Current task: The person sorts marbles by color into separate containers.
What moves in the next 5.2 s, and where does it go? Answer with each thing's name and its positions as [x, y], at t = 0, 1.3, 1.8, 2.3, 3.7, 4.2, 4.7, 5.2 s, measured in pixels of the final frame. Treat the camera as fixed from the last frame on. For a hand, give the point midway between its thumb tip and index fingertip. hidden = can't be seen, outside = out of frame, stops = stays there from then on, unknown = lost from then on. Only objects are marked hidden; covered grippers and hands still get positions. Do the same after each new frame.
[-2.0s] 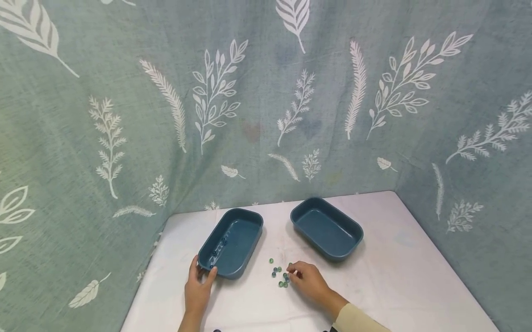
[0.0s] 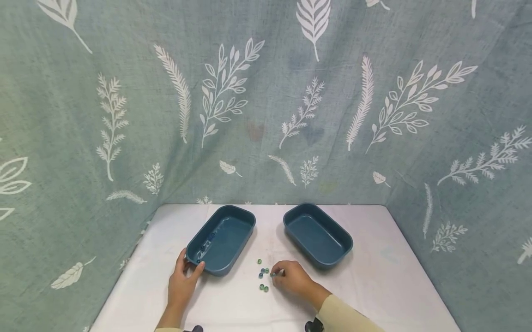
blue glass marble: [272, 274] [254, 246] [249, 240] [245, 238] hidden hidden hidden hidden
right hand: [263, 276] [243, 244] [239, 236] [235, 235] [245, 241] [254, 251] [257, 268] [254, 275]

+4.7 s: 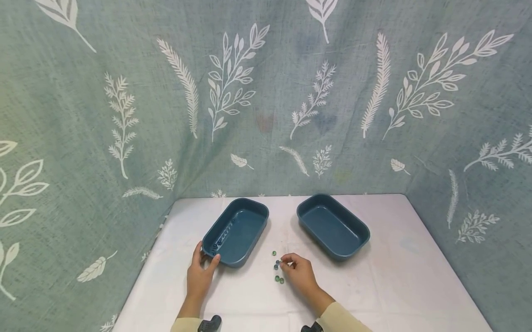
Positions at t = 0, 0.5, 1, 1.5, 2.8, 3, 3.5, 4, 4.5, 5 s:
blue glass marble: [276, 267] [276, 267] [276, 266] [275, 267] [277, 258] [279, 252] [276, 239] [265, 231] [258, 226] [257, 227]
right hand: [270, 261] [267, 268] [265, 266] [264, 267] [267, 256] [269, 250] [265, 238] [255, 229] [248, 224] [247, 227]

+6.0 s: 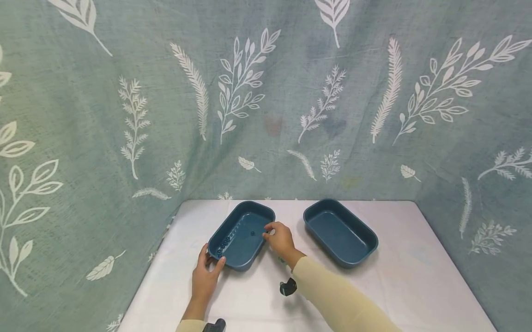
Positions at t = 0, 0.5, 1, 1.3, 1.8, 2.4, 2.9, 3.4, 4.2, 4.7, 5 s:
blue glass marble: [283, 260] [283, 260] [283, 260] [283, 260] [282, 260] [284, 255] [289, 245] [286, 242] [278, 234] [271, 228] [267, 229]
right hand: [255, 231] [259, 240] [273, 243] [275, 250] [271, 260] [274, 254] [277, 243] [275, 241] [267, 232] [260, 227] [257, 226]

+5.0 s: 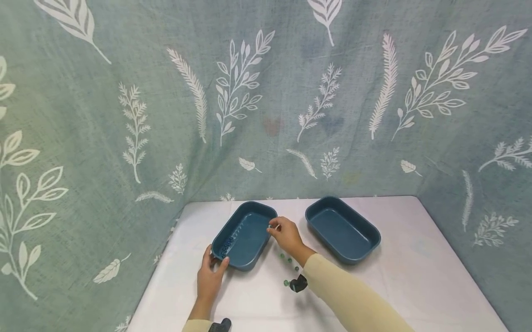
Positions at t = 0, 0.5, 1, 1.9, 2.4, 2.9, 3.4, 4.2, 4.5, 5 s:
blue glass marble: [269, 228] [265, 228] [266, 230] [255, 231] hidden hidden hidden hidden hidden hidden
right hand: [259, 226] [256, 228] [256, 230] [259, 230] [279, 230] [323, 224] [354, 226] [371, 240] [369, 238] [362, 243]

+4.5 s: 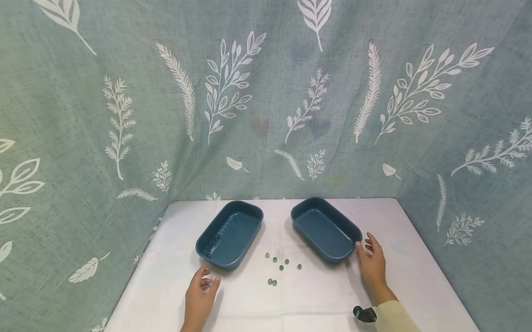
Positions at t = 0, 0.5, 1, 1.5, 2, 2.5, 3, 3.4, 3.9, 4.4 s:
green glass marble: [270, 281] [270, 281] [270, 281] [270, 281] [270, 281] [270, 280] [268, 277] [270, 271] [274, 261] [282, 252]
left hand: [204, 270] [223, 269] [239, 272] [253, 275] [260, 278] [263, 280] [261, 278] [264, 272] [266, 261] [273, 252]
right hand: [352, 237] [345, 242] stops

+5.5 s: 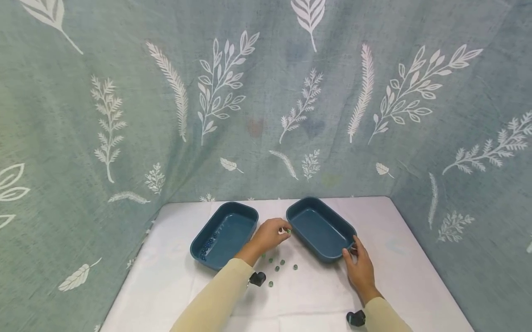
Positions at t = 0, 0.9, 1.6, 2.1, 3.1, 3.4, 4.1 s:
green glass marble: [289, 231] [295, 225] [299, 226] [300, 225] [309, 217] stops
left hand: [281, 231] [287, 226] [287, 226] [289, 225] [267, 246] [261, 251] [257, 256]

